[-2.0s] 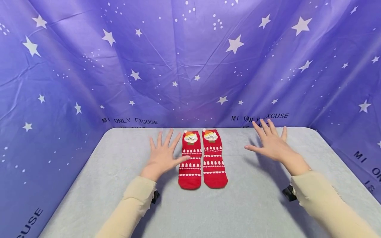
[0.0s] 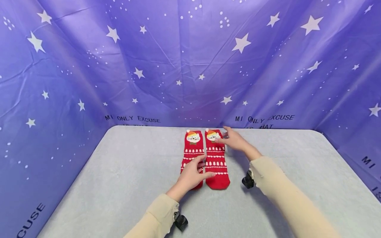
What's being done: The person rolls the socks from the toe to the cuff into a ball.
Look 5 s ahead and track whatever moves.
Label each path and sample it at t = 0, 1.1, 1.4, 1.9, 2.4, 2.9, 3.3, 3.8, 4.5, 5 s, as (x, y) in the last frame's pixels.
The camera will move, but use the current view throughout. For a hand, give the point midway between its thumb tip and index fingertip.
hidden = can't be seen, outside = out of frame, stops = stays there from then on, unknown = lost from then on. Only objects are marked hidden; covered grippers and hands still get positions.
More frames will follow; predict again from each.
red Christmas sock with cat face: (216, 159) (214, 154) (210, 150) (194, 152) (193, 157) stops
red Christmas sock with cat face: (193, 157) (193, 157) (193, 157) hidden hidden hidden hidden hidden hidden (192, 184)
left hand: (213, 165) (208, 160) (207, 161) (191, 166) (186, 172) (185, 173) (184, 173) (185, 173) (191, 176) (188, 180)
right hand: (223, 133) (219, 131) (217, 122) (204, 125) (205, 129) (205, 131) (204, 135) (205, 142) (203, 164) (203, 178)

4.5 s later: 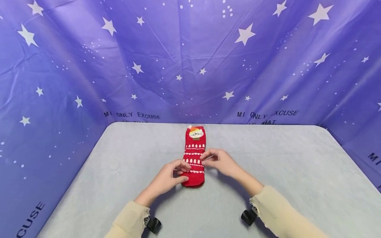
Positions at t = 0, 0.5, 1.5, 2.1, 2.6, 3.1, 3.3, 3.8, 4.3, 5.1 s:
red Christmas sock with cat face: hidden (194, 185) (193, 181) (192, 174) (192, 172) (193, 173) (192, 173) (193, 172) (193, 169) (193, 167)
left hand: (192, 174) (189, 178) (187, 180) (186, 173) (185, 173) (187, 177) (187, 178) (186, 176) (185, 171) (185, 166)
right hand: (204, 162) (204, 177) (202, 183) (204, 175) (204, 172) (204, 176) (203, 177) (203, 178) (204, 173) (206, 168)

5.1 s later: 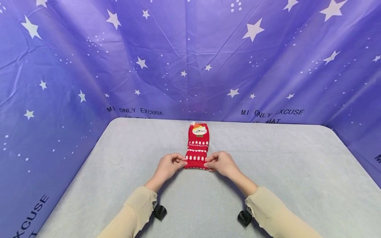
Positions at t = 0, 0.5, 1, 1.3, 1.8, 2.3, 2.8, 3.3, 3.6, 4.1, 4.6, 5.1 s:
right hand: (209, 166) (208, 165) (208, 169) (208, 164) (210, 163) (213, 161) (213, 160) (213, 160) (212, 162) (212, 160) (215, 160) (217, 159)

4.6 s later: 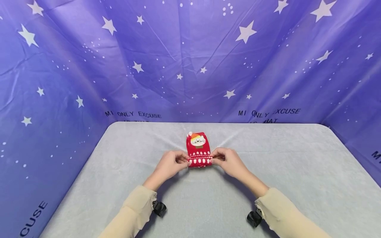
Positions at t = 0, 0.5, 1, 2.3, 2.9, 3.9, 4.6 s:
red Christmas sock with cat face: (200, 162) (201, 163) (201, 163) (200, 158) (199, 161) (200, 157) (199, 154)
left hand: (192, 163) (192, 164) (192, 162) (192, 162) (190, 163) (190, 156) (194, 155)

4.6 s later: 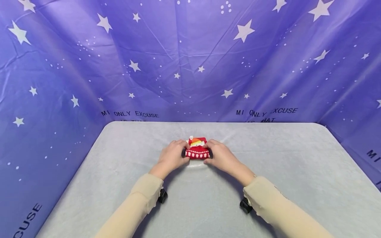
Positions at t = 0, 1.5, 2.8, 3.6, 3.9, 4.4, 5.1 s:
red Christmas sock with cat face: (197, 149) (200, 141) (205, 145) (213, 161) (215, 165) (213, 159) (213, 162)
red Christmas sock with cat face: (197, 153) (200, 142) (205, 146) (213, 163) (214, 167) (213, 160) (213, 162)
left hand: (192, 154) (194, 140) (207, 144) (216, 158) (218, 163) (215, 157) (215, 156)
right hand: (206, 155) (208, 138) (222, 141) (224, 150) (229, 156) (226, 151) (219, 153)

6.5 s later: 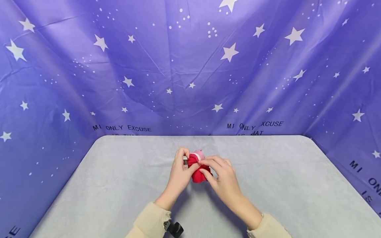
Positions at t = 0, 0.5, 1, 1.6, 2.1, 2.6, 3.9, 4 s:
red Christmas sock with cat face: (199, 167) (198, 167) (196, 167) (198, 160) (197, 154) (198, 156) (202, 154) (202, 155)
red Christmas sock with cat face: (199, 167) (198, 167) (196, 167) (198, 160) (197, 154) (198, 156) (202, 154) (202, 155)
left hand: (197, 161) (195, 158) (194, 158) (198, 158) (195, 152) (198, 155) (203, 154) (202, 155)
right hand: (202, 167) (207, 164) (207, 172) (210, 165) (204, 169) (210, 163) stops

